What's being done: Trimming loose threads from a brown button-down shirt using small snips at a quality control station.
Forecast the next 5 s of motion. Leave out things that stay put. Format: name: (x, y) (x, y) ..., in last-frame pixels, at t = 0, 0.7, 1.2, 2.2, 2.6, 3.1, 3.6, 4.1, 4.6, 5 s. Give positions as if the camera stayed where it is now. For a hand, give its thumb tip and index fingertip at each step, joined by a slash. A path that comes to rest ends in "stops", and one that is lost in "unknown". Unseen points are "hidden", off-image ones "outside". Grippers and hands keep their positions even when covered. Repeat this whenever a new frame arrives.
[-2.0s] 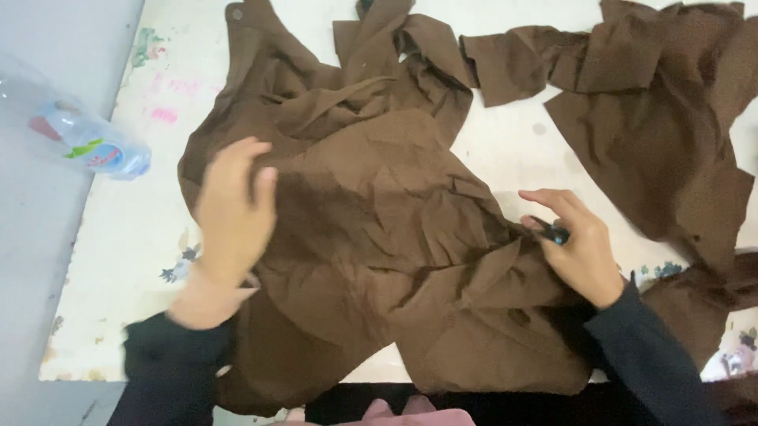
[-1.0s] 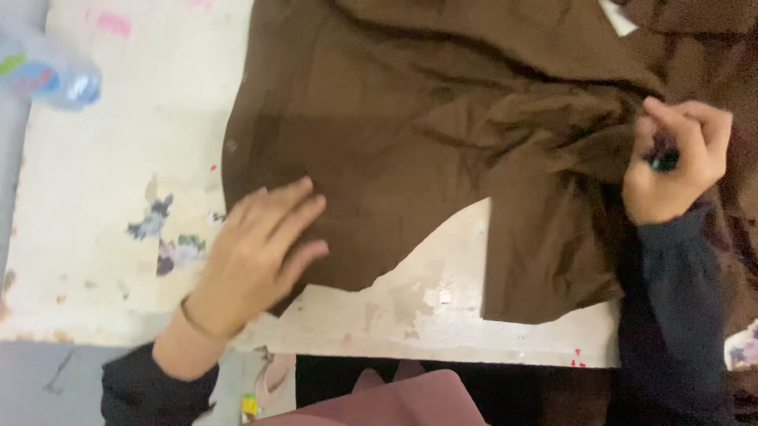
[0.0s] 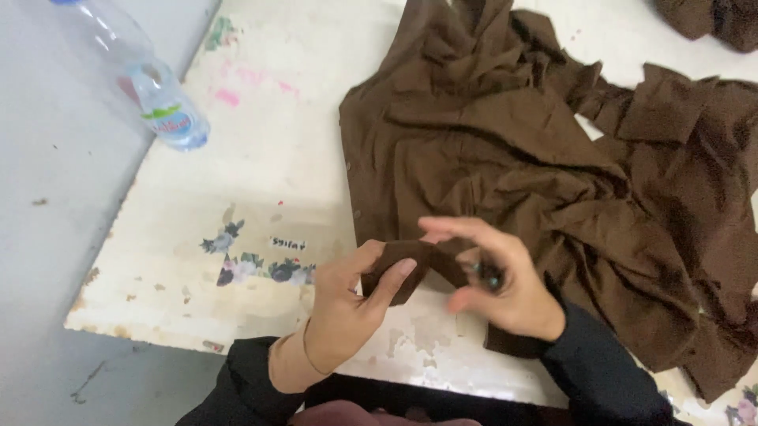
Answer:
brown button-down shirt: (480, 178) (581, 151) (569, 143) (570, 144) (571, 132) (557, 133) (565, 119) (547, 138) (540, 146) (515, 155)
small black thread snips: (488, 275) (579, 253) (569, 258) (565, 203) (577, 212) (567, 222) (690, 204) (640, 265) (639, 261) (585, 257)
left hand: (405, 264)/(397, 271) (528, 233)/(475, 251) (512, 224)/(498, 249) (461, 161)/(445, 184) (407, 111)/(415, 114) (508, 211)/(498, 205) (374, 82)/(327, 107) (527, 245)/(525, 174) (494, 229)/(470, 249) (488, 238)/(494, 261)
right hand: (444, 288)/(424, 233) (554, 207)/(543, 204) (512, 220)/(532, 193) (515, 198)/(512, 192) (524, 202)/(519, 207) (512, 222)/(513, 222) (625, 195)/(617, 207) (590, 214)/(585, 214) (596, 245)/(591, 273) (553, 246)/(560, 263)

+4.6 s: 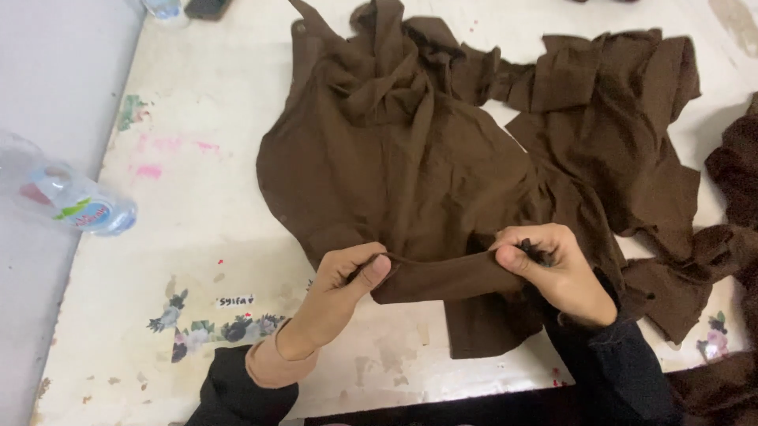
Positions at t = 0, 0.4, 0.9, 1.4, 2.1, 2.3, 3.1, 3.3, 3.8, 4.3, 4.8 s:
brown button-down shirt: (415, 166) (410, 172) (399, 179) (402, 188) stops
small black thread snips: (535, 252) (501, 253) (442, 313) (447, 303) (445, 309) (436, 309) (464, 295) (507, 272) (452, 277) (447, 283) (468, 299)
left hand: (389, 259)/(375, 283) (399, 263)/(415, 281) (406, 280)/(418, 283) (419, 291)/(423, 288) (415, 290)/(415, 285) (417, 292)/(415, 290) (419, 294)/(419, 291) (414, 293)/(417, 286) (416, 292)/(423, 282) (418, 293)/(423, 281) (412, 292)/(414, 286)
right hand: (493, 247)/(500, 273) (470, 250)/(480, 265) (415, 296)/(415, 276) (450, 283)/(428, 278) (430, 279)/(420, 271) (432, 275)/(431, 279) (454, 266)/(444, 272) (483, 269)/(475, 260) (429, 296)/(433, 271) (433, 287)/(434, 278) (445, 276)/(436, 276)

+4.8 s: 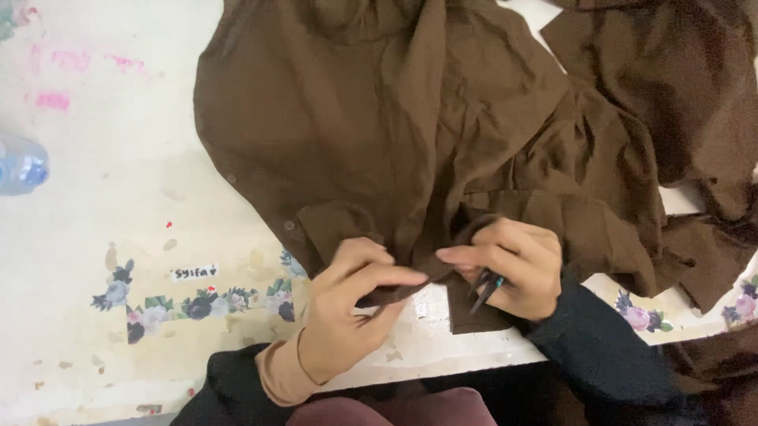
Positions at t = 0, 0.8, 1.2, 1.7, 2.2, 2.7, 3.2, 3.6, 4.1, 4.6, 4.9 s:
brown button-down shirt: (403, 130) (405, 125) (413, 115) (415, 118) (412, 129) (417, 126) (406, 140) (414, 139) (406, 133) (400, 129) (391, 132)
small black thread snips: (487, 290) (521, 305) (571, 215) (487, 268) (530, 237) (485, 303) (553, 234) (491, 255) (526, 277) (491, 264) (500, 264)
left hand: (414, 283)/(418, 277) (342, 290)/(333, 331) (282, 214)/(305, 227) (388, 250)/(372, 244) (345, 233)/(343, 246) (400, 262)/(379, 265) (412, 271)/(392, 280) (316, 246)/(305, 257) (350, 284)/(385, 269) (366, 259)/(349, 194) (305, 230)/(340, 234)
right hand: (457, 258)/(445, 257) (538, 246)/(528, 269) (529, 206)/(520, 210) (443, 264)/(442, 270) (489, 233)/(500, 265) (463, 252)/(441, 262) (499, 229)/(492, 250) (439, 257)/(441, 247) (520, 220)/(500, 218) (445, 257)/(446, 273) (442, 279)/(454, 279)

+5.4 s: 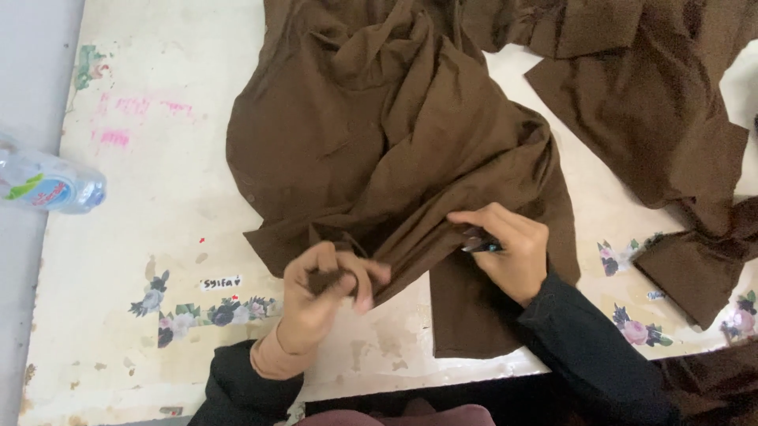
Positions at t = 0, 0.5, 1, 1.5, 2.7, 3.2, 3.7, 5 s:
brown button-down shirt: (397, 154) (386, 153) (362, 141) (347, 221) (347, 199) (347, 195) stops
small black thread snips: (480, 245) (616, 236) (624, 218) (642, 269) (445, 283) (469, 243) (437, 269) (424, 276)
left hand: (354, 271)/(321, 288) (345, 264)/(352, 256) (259, 236)/(263, 232) (286, 296)/(278, 283) (409, 278)/(406, 292) (411, 280)/(408, 290) stops
right hand: (469, 230)/(451, 219) (597, 184)/(596, 193) (603, 229)/(599, 207) (607, 247)/(613, 239) (409, 282)/(406, 270) (444, 254)/(442, 243) (426, 277)/(416, 266) (425, 278)/(418, 269)

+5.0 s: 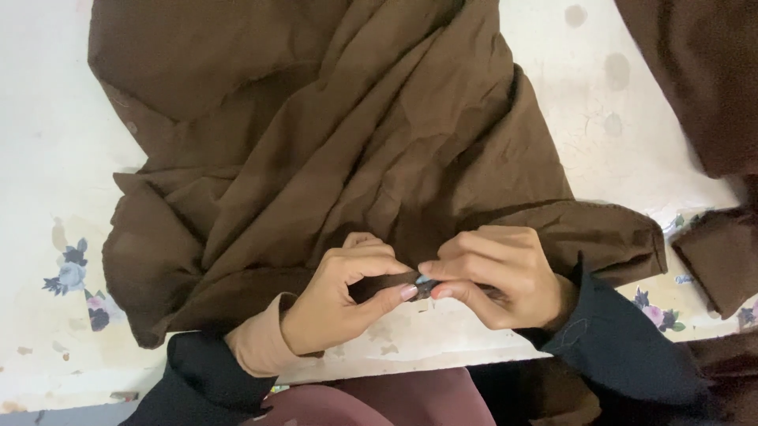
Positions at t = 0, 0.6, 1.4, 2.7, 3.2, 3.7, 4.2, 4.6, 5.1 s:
brown button-down shirt: (332, 148) (331, 145) (338, 140) (308, 159) (305, 172) (313, 131) (310, 146) (314, 146) (320, 133)
small black thread snips: (436, 284) (438, 281) (493, 302) (533, 298) (655, 257) (549, 321) (563, 293) (546, 275) (513, 312)
left hand: (415, 289)/(413, 288) (415, 285)/(412, 284) (392, 297)/(372, 317) (385, 326)/(418, 309) (316, 291)/(256, 349) (448, 314)/(423, 301) (380, 277)/(367, 280) (447, 325)/(422, 335) (429, 308)/(412, 329)
right hand: (438, 289)/(427, 271) (437, 294)/(429, 264) (455, 271)/(442, 270) (461, 307)/(456, 291) (565, 272)/(544, 244) (543, 255)/(527, 276) (507, 295)/(495, 303) (496, 259)/(489, 280) (488, 332)/(475, 282)

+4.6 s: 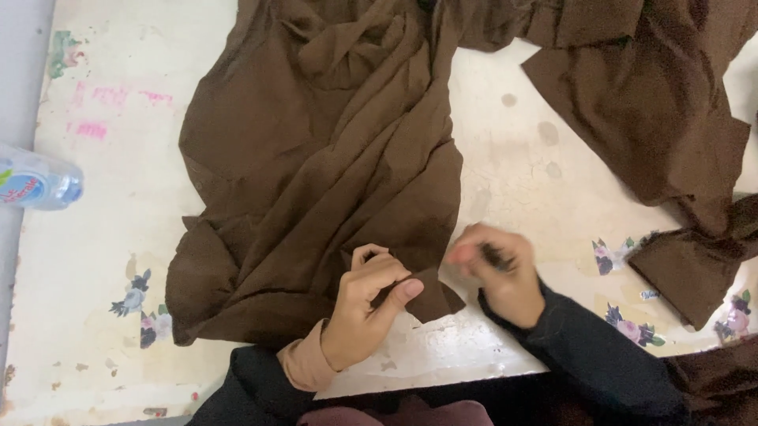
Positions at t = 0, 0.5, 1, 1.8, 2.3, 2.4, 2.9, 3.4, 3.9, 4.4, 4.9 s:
brown button-down shirt: (326, 166) (329, 162) (330, 162) (330, 174) (345, 177) (352, 179) (398, 201) (351, 253) (301, 262) (308, 256) (446, 228)
small black thread snips: (494, 257) (466, 276) (472, 280) (457, 302) (742, 243) outside (701, 277) (594, 299) (481, 280) (611, 167) outside
left hand: (417, 283)/(404, 305) (406, 278)/(398, 304) (414, 281)/(402, 307) (380, 282)/(405, 303) (356, 246)/(326, 194) (386, 305)/(350, 215) (158, 222)/(181, 219) (297, 319)/(299, 279) (175, 317)/(204, 302) outside (287, 224)/(266, 197)
right hand: (458, 250)/(453, 264) (448, 288)/(439, 260) (447, 285)/(442, 271) (428, 296)/(421, 273) (668, 207)/(698, 202) (743, 204)/(757, 201) (712, 201)/(741, 173) (539, 294)/(535, 281) (441, 287)/(427, 276) (613, 183)/(586, 136) outside

